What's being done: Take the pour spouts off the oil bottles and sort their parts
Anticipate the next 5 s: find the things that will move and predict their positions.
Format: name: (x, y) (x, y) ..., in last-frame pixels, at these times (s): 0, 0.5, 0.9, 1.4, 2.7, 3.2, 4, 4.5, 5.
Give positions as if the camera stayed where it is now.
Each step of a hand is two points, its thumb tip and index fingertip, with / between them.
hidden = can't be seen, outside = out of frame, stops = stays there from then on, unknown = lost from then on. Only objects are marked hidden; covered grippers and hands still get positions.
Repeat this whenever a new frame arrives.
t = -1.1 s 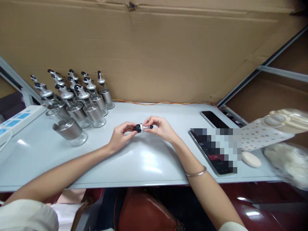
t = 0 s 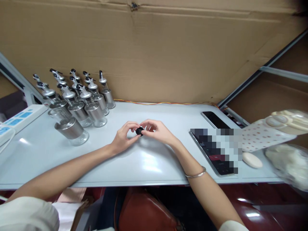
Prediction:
black spout stopper: (140, 131) (141, 130) (140, 132) (141, 128) (140, 131) (141, 133) (148, 127) (153, 123) (155, 122)
silver pour spout with black lever: (143, 129) (142, 127) (141, 129) (141, 125) (140, 128) (141, 129) (143, 126) (150, 116) (152, 116)
glass oil bottle with steel sleeve: (73, 130) (73, 130) (73, 130) (73, 130) (73, 130) (73, 130) (73, 130) (73, 130) (79, 129)
left hand: (139, 135)/(139, 128) (139, 128)/(138, 127) (139, 128)/(137, 129) (141, 132)/(140, 126) (140, 137)/(140, 131) (139, 137)/(140, 133) (140, 134)/(140, 129) unknown
right hand: (141, 132)/(140, 128) (144, 129)/(143, 124) (141, 134)/(140, 130) (143, 131)/(141, 127) (144, 136)/(142, 132) (144, 137)/(143, 133) (142, 134)/(146, 123) (155, 122)/(146, 122) (157, 121)/(150, 122)

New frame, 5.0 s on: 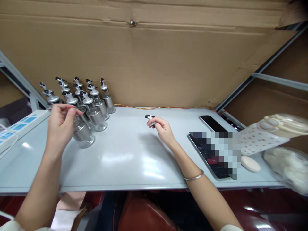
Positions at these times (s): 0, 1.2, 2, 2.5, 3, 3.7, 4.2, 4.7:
black spout stopper: (154, 126) (153, 123) (145, 133) hidden hidden hidden hidden hidden
silver pour spout with black lever: (151, 120) (157, 115) (147, 123) (146, 126) (147, 127) (115, 131) (27, 116) (28, 103)
glass oil bottle with steel sleeve: (82, 132) (143, 142) (143, 148) (142, 149) (142, 149) (119, 152) (34, 137) (34, 122)
left hand: (82, 110)/(82, 110) (156, 136)/(151, 120) (153, 140)/(147, 126) (154, 142)/(144, 131) (149, 138)/(141, 131) (121, 133)/(116, 130) (43, 111)/(32, 115) (38, 102)/(31, 101)
right hand: (155, 125)/(148, 126) (146, 140)/(159, 110) (144, 137)/(143, 127) (144, 140)/(142, 132) (144, 139)/(141, 135) (148, 135)/(154, 121) (147, 128)/(144, 120) (136, 126)/(134, 123)

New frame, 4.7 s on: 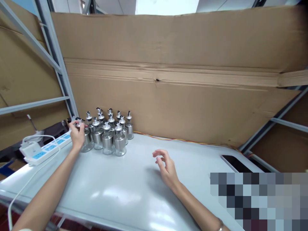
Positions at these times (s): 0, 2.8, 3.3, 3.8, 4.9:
silver pour spout with black lever: (78, 124) (84, 122) stops
glass oil bottle with steel sleeve: (120, 144) (120, 144) (120, 144) (122, 144) (154, 188)
silver pour spout with black stopper: (118, 128) (118, 128) (118, 128) (122, 128) (163, 167)
left hand: (83, 123)/(79, 123) (89, 127)/(92, 127) (76, 121)/(82, 120) (107, 116)/(102, 109) (155, 203)/(163, 185)
right hand: (157, 156)/(155, 153) (100, 154)/(99, 147) (115, 139)/(119, 136) (118, 130)/(122, 129) (153, 178)/(156, 174)

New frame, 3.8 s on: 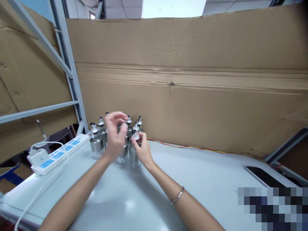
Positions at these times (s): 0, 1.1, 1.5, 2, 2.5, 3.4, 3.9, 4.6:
glass oil bottle with steel sleeve: (135, 153) (182, 211) (183, 216) (179, 205) (167, 184) (153, 161) (137, 149) (137, 149)
silver pour spout with black stopper: (136, 135) (200, 188) (195, 188) (197, 188) (196, 174) (211, 160) (211, 163) (198, 161)
small black spout lever: hidden (194, 180) (189, 180) (198, 185) (195, 164) (219, 161) (219, 165) (202, 157)
small black spout cap: hidden (204, 185) (198, 188) (205, 199) (201, 166) (220, 167) (220, 173) (207, 160)
left hand: (124, 123)/(119, 115) (183, 230)/(188, 206) outside/(187, 218) (182, 224)/(189, 216) unknown
right hand: (132, 138)/(136, 136) (187, 203)/(187, 197) (179, 192)/(182, 192) (182, 187)/(181, 184) (194, 166)/(181, 179) (213, 160)/(205, 153) (212, 163)/(204, 154) (197, 155)/(189, 157)

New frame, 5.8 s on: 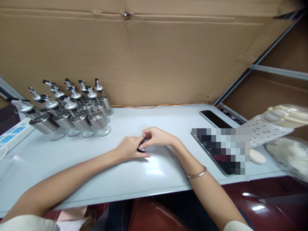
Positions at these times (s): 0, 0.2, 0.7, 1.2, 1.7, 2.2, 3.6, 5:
small black spout lever: (143, 141) (141, 139) (141, 137) (143, 130) (150, 134) (155, 131) (163, 122) (163, 122)
small black spout cap: hidden hidden hidden hidden (148, 148) (146, 145) (149, 135) (167, 130)
left hand: (150, 155)/(143, 146) (146, 151)/(143, 145) (143, 149)/(137, 151) (143, 150)/(140, 152) (145, 152)/(146, 147) (149, 155)/(146, 147) (146, 148)/(142, 143) (148, 152)/(147, 151)
right hand: (141, 149)/(145, 143) (139, 147)/(147, 144) (136, 141)/(146, 140) (139, 131)/(146, 143) (153, 131)/(150, 133) (159, 130)/(155, 131) (147, 137)/(149, 139) (167, 129)/(167, 131)

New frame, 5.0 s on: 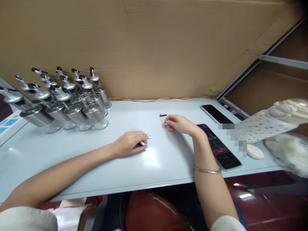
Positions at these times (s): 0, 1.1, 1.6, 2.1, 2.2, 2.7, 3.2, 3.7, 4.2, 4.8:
silver pour spout with black stopper: (145, 139) (142, 135) (141, 130) (141, 126) (140, 125) (144, 128) (143, 128) (142, 132) (142, 131) (141, 126)
left hand: (146, 147)/(145, 145) (143, 139)/(143, 133) (143, 136)/(141, 127) (141, 131)/(142, 122) (141, 132)/(142, 122) (140, 133)/(141, 126) (139, 131)/(137, 132) (142, 137)/(137, 132) (141, 136)/(133, 134) (136, 124)/(131, 141)
right hand: (167, 123)/(166, 125) (144, 134)/(146, 132) (143, 133)/(139, 132) (142, 130)/(147, 127) (142, 130)/(147, 129) (147, 128)/(149, 133) (143, 130)/(152, 132) (144, 127)/(152, 137) (145, 127)/(150, 135) (141, 120)/(149, 134)

